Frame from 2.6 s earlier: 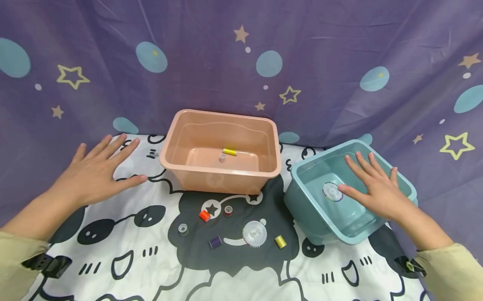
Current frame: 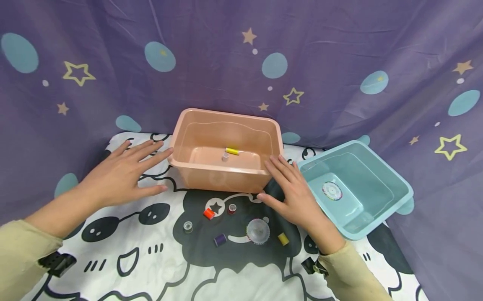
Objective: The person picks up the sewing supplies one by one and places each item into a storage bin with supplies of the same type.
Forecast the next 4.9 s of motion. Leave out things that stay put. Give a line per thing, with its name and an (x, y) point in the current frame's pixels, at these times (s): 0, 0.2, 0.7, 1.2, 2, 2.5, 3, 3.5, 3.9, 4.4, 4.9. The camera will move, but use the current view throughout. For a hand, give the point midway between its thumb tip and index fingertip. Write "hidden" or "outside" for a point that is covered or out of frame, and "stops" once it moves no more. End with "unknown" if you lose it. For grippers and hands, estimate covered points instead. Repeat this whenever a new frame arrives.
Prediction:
left hand: (164, 169) (164, 171) (165, 178) (165, 185) (175, 205) (180, 213) (181, 220) (184, 224) (184, 226) (185, 229) (186, 229)

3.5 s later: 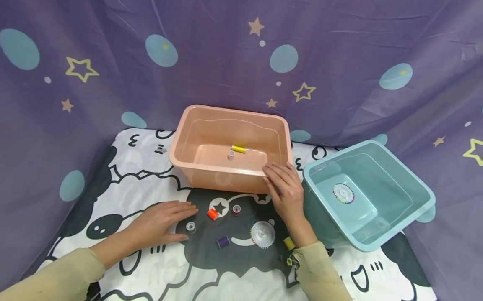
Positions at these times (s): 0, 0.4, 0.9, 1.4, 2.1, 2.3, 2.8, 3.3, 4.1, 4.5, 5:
dark green thread spool: (190, 227) (190, 227) (190, 227) (192, 228) (190, 228) (191, 228) (192, 225) (193, 219) (193, 200) (196, 182) (205, 153)
left hand: (187, 225) (187, 226) (188, 229) (189, 230) (187, 230) (189, 231) (189, 226) (191, 220) (189, 202) (191, 185) (201, 156)

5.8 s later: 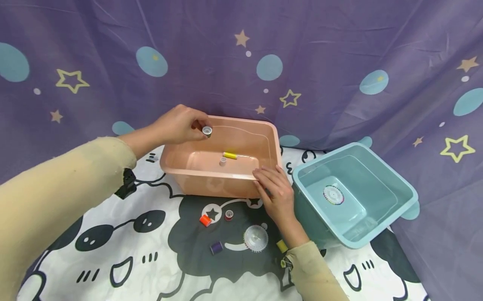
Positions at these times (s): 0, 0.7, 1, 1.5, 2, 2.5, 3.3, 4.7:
dark green thread spool: (207, 131) (210, 128) (214, 132) (215, 139) (216, 144) (211, 162) stops
left hand: (202, 133) (204, 131) (207, 134) (208, 141) (208, 147) (208, 147) (208, 139) (172, 179)

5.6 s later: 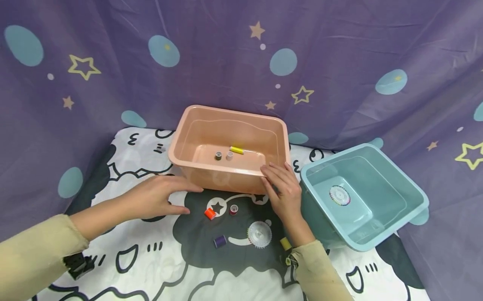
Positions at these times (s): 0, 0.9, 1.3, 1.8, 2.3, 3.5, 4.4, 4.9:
orange thread spool: (210, 214) (210, 214) (210, 214) (210, 213) (209, 215) (205, 210) (205, 199) (208, 179)
left hand: (189, 202) (204, 212) (205, 213) (207, 216) (208, 217) (204, 213) (203, 203) (205, 183)

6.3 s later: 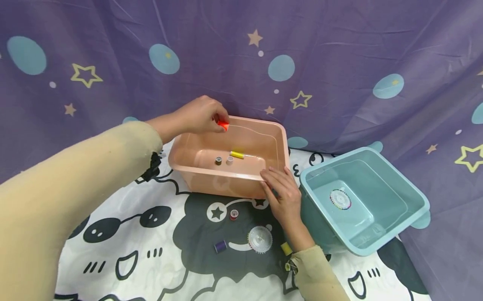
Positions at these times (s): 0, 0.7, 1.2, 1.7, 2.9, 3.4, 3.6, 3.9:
orange thread spool: (223, 125) (220, 128) (218, 132) (218, 135) (201, 165) stops
left hand: (219, 127) (215, 130) (213, 133) (213, 137) (212, 134) (209, 140) (208, 145) (203, 154)

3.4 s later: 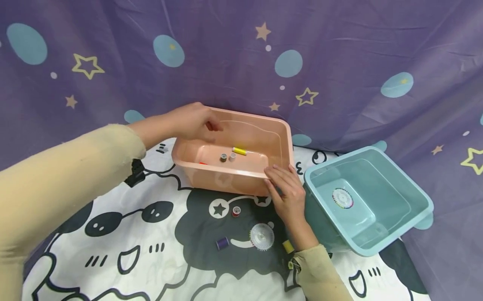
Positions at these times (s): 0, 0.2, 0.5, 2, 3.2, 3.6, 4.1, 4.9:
purple thread spool: (222, 243) (222, 243) (222, 243) (222, 243) (222, 243) (222, 243) (223, 244) (222, 228)
left hand: (213, 136) (212, 141) (207, 150) (210, 214) (221, 240) (221, 243) (220, 247) (220, 230)

